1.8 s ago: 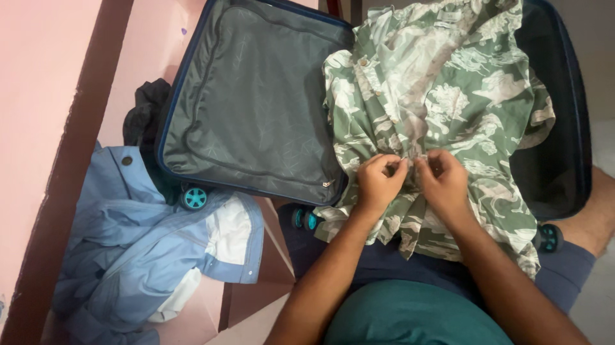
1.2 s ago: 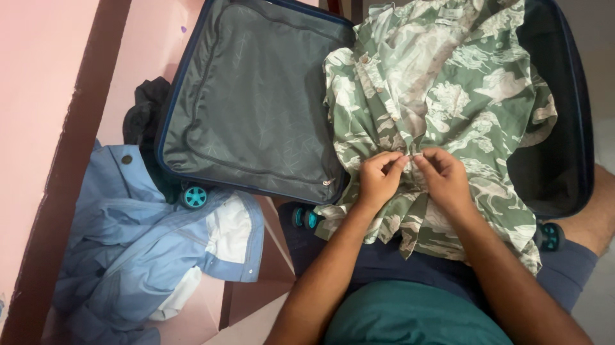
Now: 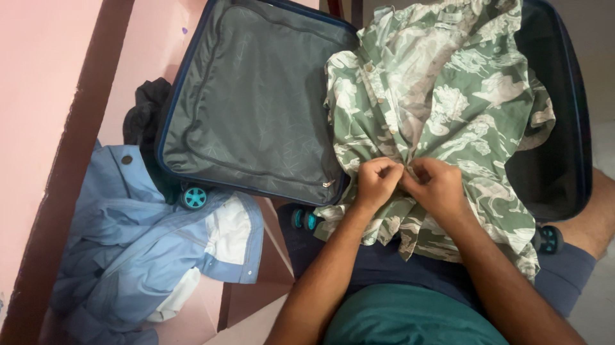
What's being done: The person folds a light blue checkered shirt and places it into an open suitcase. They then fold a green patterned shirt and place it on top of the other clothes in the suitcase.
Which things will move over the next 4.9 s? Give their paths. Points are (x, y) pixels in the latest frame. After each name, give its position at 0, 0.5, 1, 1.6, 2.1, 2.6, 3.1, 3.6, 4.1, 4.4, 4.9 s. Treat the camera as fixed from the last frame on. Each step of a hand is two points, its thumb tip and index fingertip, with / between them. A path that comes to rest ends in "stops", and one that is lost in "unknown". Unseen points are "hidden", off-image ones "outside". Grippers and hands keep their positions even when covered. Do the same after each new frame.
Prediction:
left hand: (401, 165)/(401, 170) (411, 161)/(399, 161) (405, 162)/(403, 164) (403, 162)/(405, 165) (396, 157)/(397, 159) (410, 163)/(408, 163) (409, 164)/(408, 164) (415, 172)/(408, 174) (407, 167)/(402, 169) (406, 165)/(399, 169) (386, 136)/(386, 132)
right hand: (404, 174)/(413, 166) (404, 180)/(412, 177) (405, 179)/(410, 171) (403, 174)/(408, 168) (405, 170)/(409, 163) (418, 162)/(416, 163) (424, 161)/(419, 163) (422, 135)/(442, 132) (402, 122)/(409, 122) (401, 121)/(403, 129) (400, 128)/(397, 127)

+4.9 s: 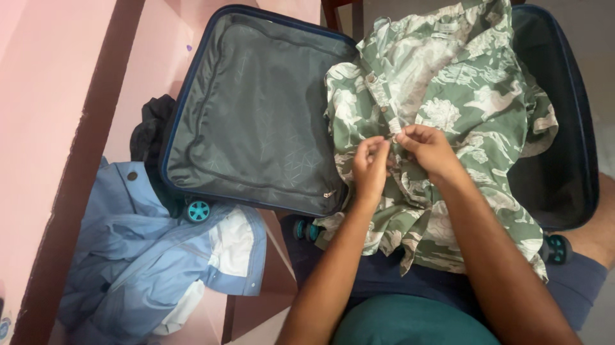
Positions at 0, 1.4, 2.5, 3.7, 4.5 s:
left hand: (386, 145)/(386, 141) (398, 149)/(391, 147) (401, 152)/(396, 146) (400, 152)/(397, 149) (398, 151)/(398, 153)
right hand: (400, 136)/(397, 136) (418, 156)/(437, 147) (409, 149)/(414, 144) (410, 152)/(409, 149) (403, 154)/(407, 147)

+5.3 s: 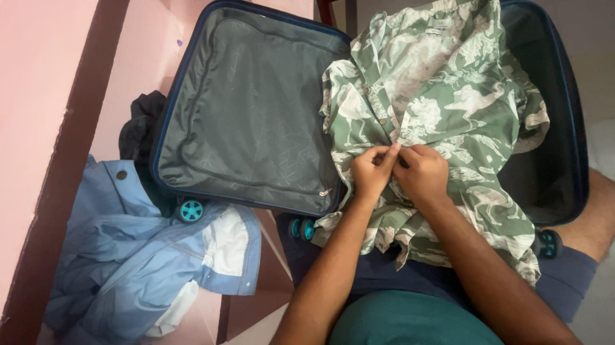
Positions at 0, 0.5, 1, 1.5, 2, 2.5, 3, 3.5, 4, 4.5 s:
right hand: (396, 155)/(400, 154) (396, 156)/(400, 149) (390, 159)/(388, 145) (391, 154)/(397, 151) (396, 149)/(404, 149) (397, 150)/(401, 148) (405, 147)/(401, 151) (418, 129)/(431, 132) (373, 108)/(380, 107) (423, 82)/(419, 88)

